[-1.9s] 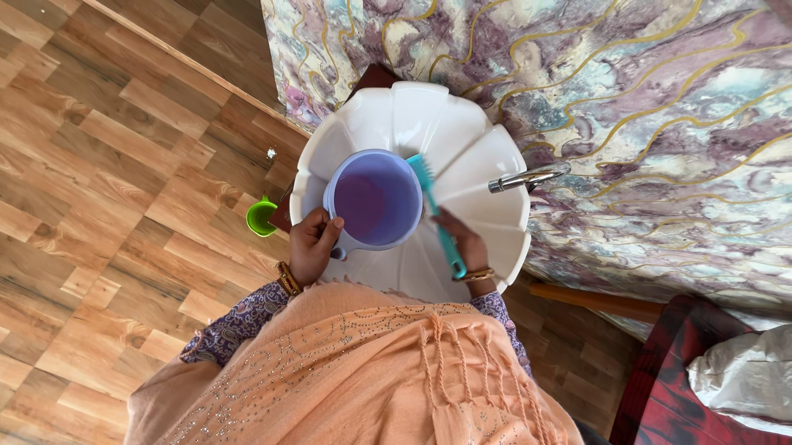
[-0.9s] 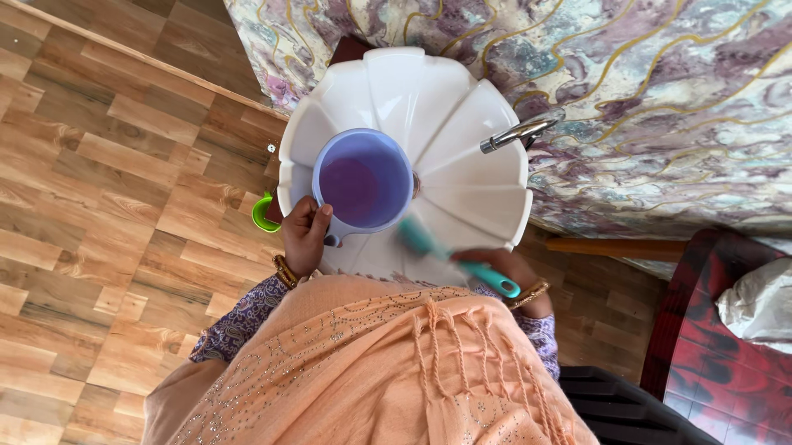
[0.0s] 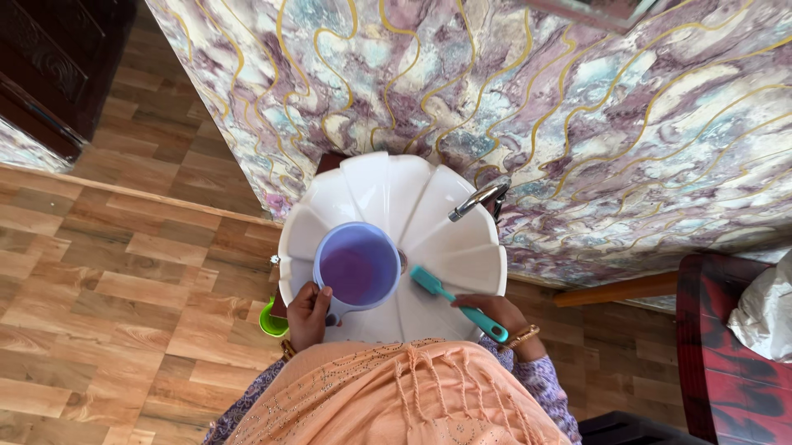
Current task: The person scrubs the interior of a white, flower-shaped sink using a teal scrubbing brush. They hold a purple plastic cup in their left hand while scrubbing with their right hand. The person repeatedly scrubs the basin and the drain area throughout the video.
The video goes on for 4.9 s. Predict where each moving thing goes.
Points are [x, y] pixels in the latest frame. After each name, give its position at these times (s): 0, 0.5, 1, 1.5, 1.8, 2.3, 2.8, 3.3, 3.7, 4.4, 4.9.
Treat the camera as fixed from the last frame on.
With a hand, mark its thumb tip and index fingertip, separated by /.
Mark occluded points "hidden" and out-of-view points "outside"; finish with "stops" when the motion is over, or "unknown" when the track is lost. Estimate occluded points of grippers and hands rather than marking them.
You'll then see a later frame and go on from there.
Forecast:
purple plastic cup: [356, 265] [359, 262] [359, 262] [356, 261] [355, 262] [351, 260] [342, 255] [339, 254] [342, 256] [347, 261] [350, 261]
teal scrubbing brush: [458, 304] [428, 245] [398, 263] [422, 235] [391, 251] [419, 232] [398, 243] [393, 246] [417, 265] [475, 300] [461, 327]
left hand: [327, 287]/[325, 305] [329, 286]/[327, 303] [330, 287]/[328, 303] [325, 284]/[327, 300] [323, 284]/[324, 299] [313, 287]/[320, 293] [318, 286]/[313, 288] [316, 286]/[311, 290] [317, 288]/[312, 292] [321, 290]/[315, 295] [324, 291]/[318, 296]
right hand: [472, 301]/[457, 292] [433, 266]/[420, 249] [414, 270]/[399, 259] [426, 254]/[416, 238] [404, 263]/[394, 252] [417, 250]/[409, 236] [406, 258]/[395, 245] [410, 261]/[395, 249] [430, 277]/[417, 268] [489, 308]/[469, 300] [473, 330]/[456, 330]

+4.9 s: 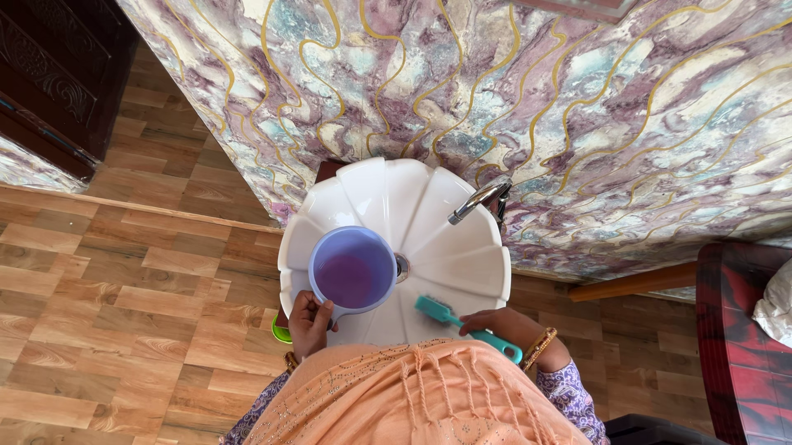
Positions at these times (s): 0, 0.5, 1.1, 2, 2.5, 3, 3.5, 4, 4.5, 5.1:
teal scrubbing brush: [469, 329] [490, 291] [486, 312] [476, 311] [467, 329] [432, 336] [403, 275] [391, 279] [425, 253] [474, 281]
left hand: [329, 301]/[324, 305] [329, 301]/[324, 306] [330, 301]/[325, 305] [324, 302]/[318, 307] [317, 311]/[311, 313] [315, 310]/[311, 313] [319, 311]/[313, 314] [320, 311]/[315, 313] [322, 312]/[315, 313] [320, 305]/[313, 308]
right hand: [481, 331]/[464, 332] [506, 309]/[491, 295] [500, 315]/[481, 311] [488, 319]/[471, 312] [479, 334]/[463, 329] [441, 351]/[425, 342] [419, 288]/[401, 280] [403, 276]/[391, 269] [436, 267]/[422, 257] [481, 289]/[470, 282]

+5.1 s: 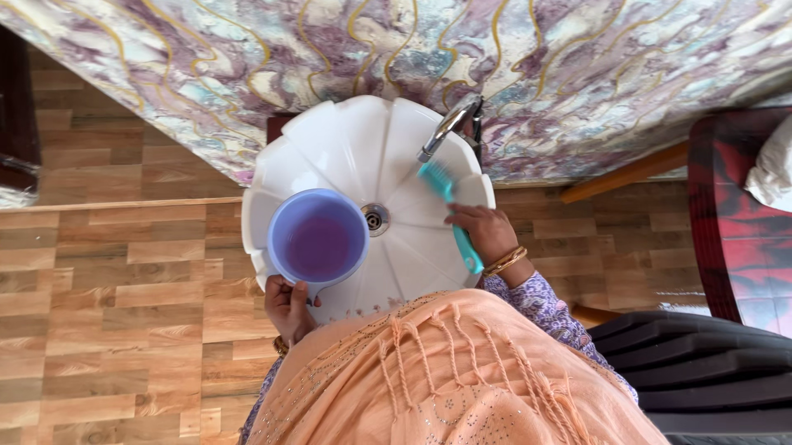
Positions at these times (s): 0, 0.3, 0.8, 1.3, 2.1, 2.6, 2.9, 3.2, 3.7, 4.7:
teal scrubbing brush: [454, 216] [485, 201] [510, 221] [509, 207] [425, 228] [436, 247] [446, 248] [420, 276] [397, 271] [390, 270]
right hand: [463, 224]/[450, 218] [492, 212]/[477, 204] [526, 237]/[502, 220] [515, 219]/[499, 205] [434, 231]/[420, 232] [438, 262]/[429, 249] [444, 262]/[441, 253] [426, 287]/[418, 280] [401, 284]/[392, 272] [400, 293]/[392, 278]

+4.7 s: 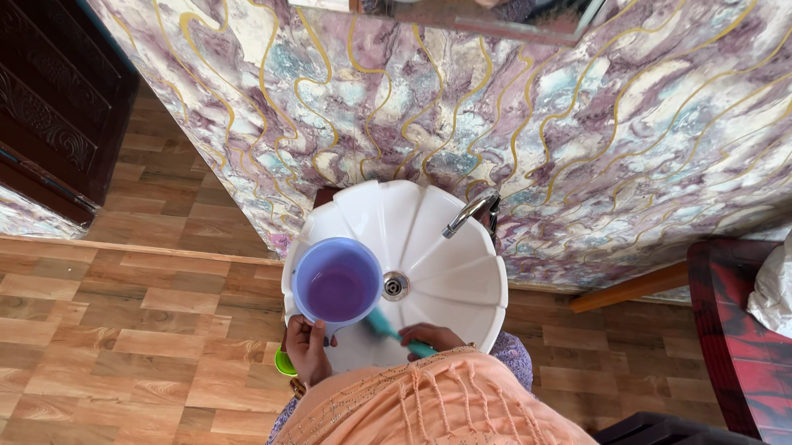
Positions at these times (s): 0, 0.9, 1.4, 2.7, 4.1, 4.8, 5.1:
purple plastic cup: [337, 282] [351, 285] stops
teal scrubbing brush: [401, 336] [459, 335] [471, 278] [402, 262] [405, 272] [443, 257] [420, 294]
right hand: [408, 361]/[402, 345] [466, 347]/[456, 334] [459, 294]/[466, 276] [401, 286]/[400, 266] [408, 294]/[403, 271] [441, 276]/[441, 262] [422, 311]/[420, 296]

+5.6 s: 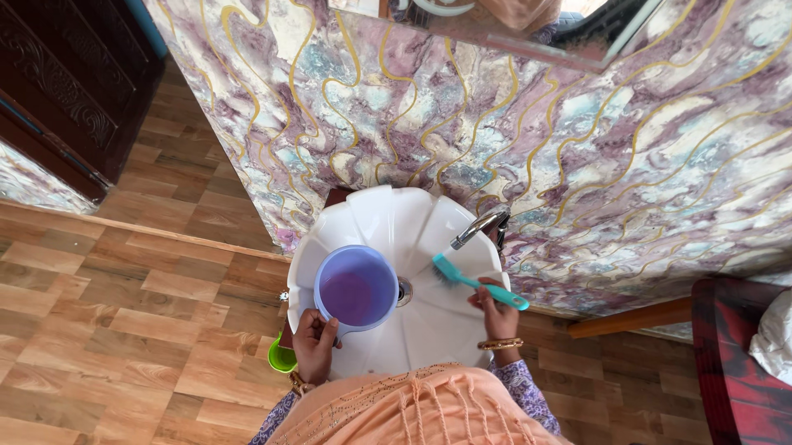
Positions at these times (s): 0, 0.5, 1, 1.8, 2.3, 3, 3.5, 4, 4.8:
purple plastic cup: [356, 288] [356, 283] [357, 285] [358, 275] [359, 270] [351, 261] [347, 273] [345, 277] [346, 281]
teal scrubbing brush: [479, 286] [505, 279] [450, 288] [497, 312] [479, 333] [399, 341] [391, 313] [404, 270] [411, 270]
left hand: [334, 319]/[329, 323] [331, 312]/[326, 317] [336, 312]/[330, 316] [335, 305]/[330, 310] [338, 300]/[332, 304] [331, 296]/[327, 299] [325, 306]/[321, 310] [323, 311]/[320, 314] [323, 314]/[319, 317]
right hand: [483, 288]/[481, 280] [513, 282]/[515, 275] [462, 281]/[462, 277] [496, 312]/[499, 297] [475, 335]/[475, 328] [405, 347]/[400, 343] [395, 333]/[394, 321] [406, 283]/[402, 273] [412, 273]/[409, 266]

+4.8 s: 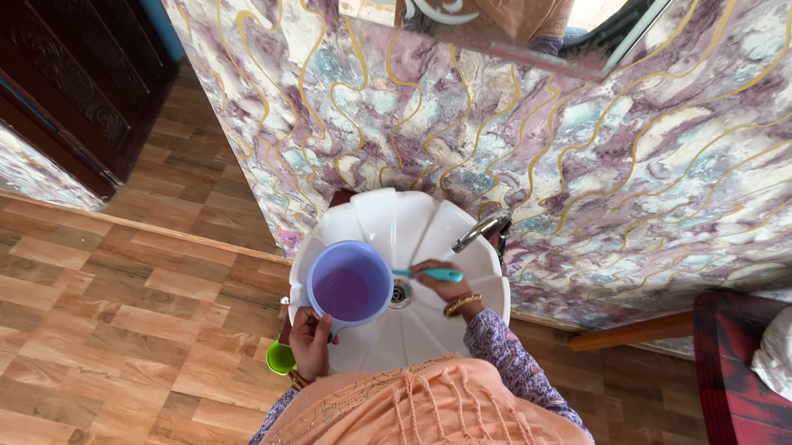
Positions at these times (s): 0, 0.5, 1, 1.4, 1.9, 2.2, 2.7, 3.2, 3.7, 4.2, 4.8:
teal scrubbing brush: [415, 273] [433, 255] [449, 289] [480, 279] [468, 308] [503, 294] [493, 314] [446, 310] [447, 266] [437, 241] [390, 258]
right hand: [416, 276]/[412, 269] [430, 274]/[429, 263] [451, 301]/[450, 289] [471, 300]/[472, 287] [470, 320]/[471, 308] [497, 309]/[501, 297] [488, 335]/[488, 321] [454, 324]/[452, 312] [443, 286]/[443, 272] [434, 264]/[436, 253] [396, 278]/[393, 267]

